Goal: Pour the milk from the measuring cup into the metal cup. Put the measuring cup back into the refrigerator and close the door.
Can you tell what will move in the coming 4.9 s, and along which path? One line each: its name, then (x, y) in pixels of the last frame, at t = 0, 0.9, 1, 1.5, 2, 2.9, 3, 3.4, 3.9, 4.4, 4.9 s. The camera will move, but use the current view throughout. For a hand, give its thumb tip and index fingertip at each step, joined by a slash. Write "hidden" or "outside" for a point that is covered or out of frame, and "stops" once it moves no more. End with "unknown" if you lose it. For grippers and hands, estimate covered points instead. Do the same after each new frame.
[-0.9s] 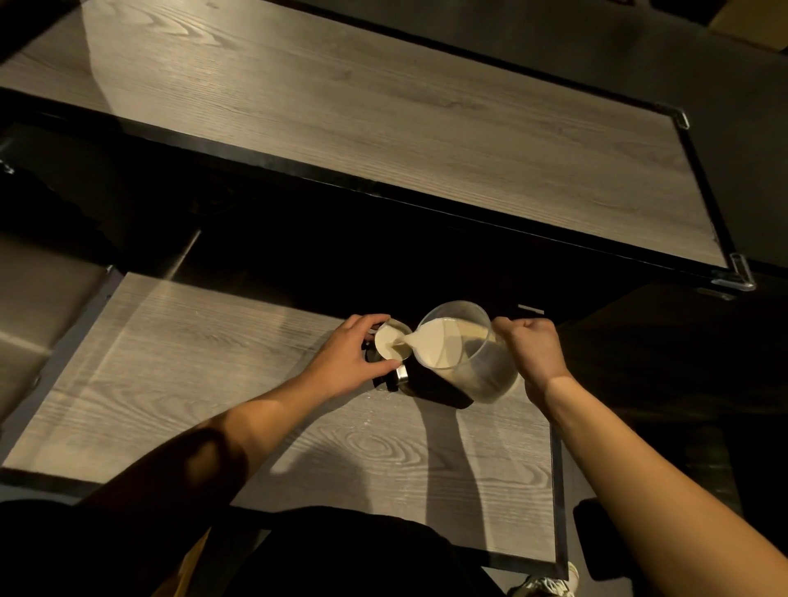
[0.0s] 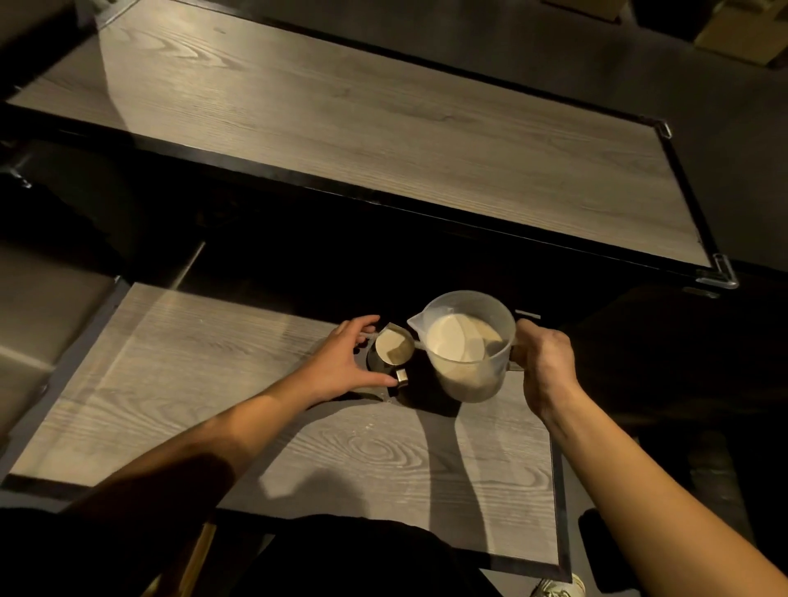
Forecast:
clear plastic measuring cup: (467, 346) (380, 332) (358, 336) (146, 523) hidden hidden hidden hidden hidden hidden hidden
left hand: (395, 383)/(376, 314) (381, 387)/(361, 282) (360, 396)/(333, 286) (174, 590)/(72, 439) unknown
right hand: (508, 328)/(513, 344) (430, 317)/(449, 333) (409, 320)/(430, 335) (216, 425)/(254, 473) unknown

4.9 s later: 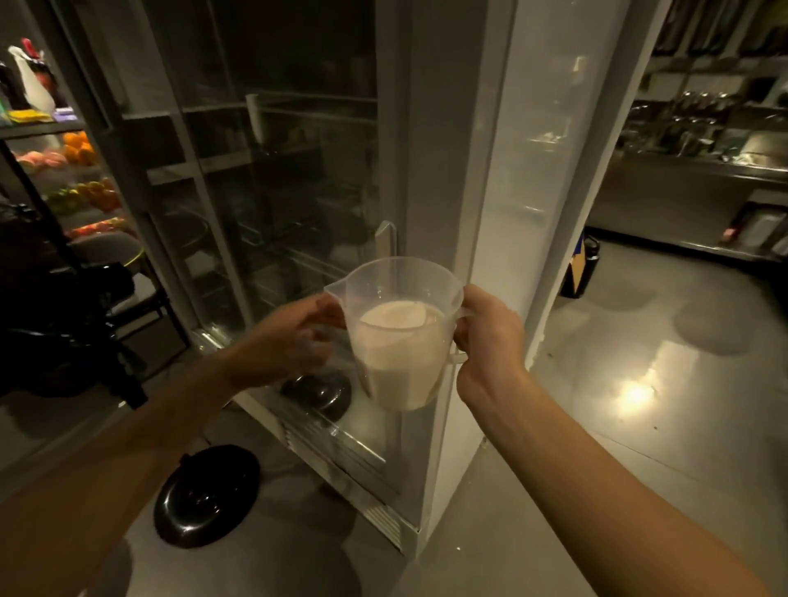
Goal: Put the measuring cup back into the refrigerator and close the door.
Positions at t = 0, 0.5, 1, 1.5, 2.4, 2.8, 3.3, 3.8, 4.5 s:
clear plastic measuring cup: (400, 334) (367, 296) (388, 298) (383, 299) (329, 236) (372, 232) (431, 256) (401, 245) (352, 229)
sliding glass refrigerator door: (302, 222) (302, 222) (315, 207) (297, 204) (245, 202) (261, 201) (262, 201) (263, 200) (271, 204)
left hand: (338, 353)/(354, 308) (397, 233)/(401, 201) (406, 253)/(415, 193) (383, 237)/(411, 200) (322, 197)/(332, 173) (330, 203)/(340, 191) (332, 201)/(342, 192) (332, 203)/(341, 196) (327, 221)/(348, 207)
right hand: (447, 302)/(466, 311) (429, 283)/(426, 286) (452, 298)/(458, 302) (447, 300)/(450, 308) (385, 255)/(367, 264) (402, 237)/(391, 230) (448, 256)/(451, 261) (414, 248)/(419, 255) (362, 281)/(343, 300)

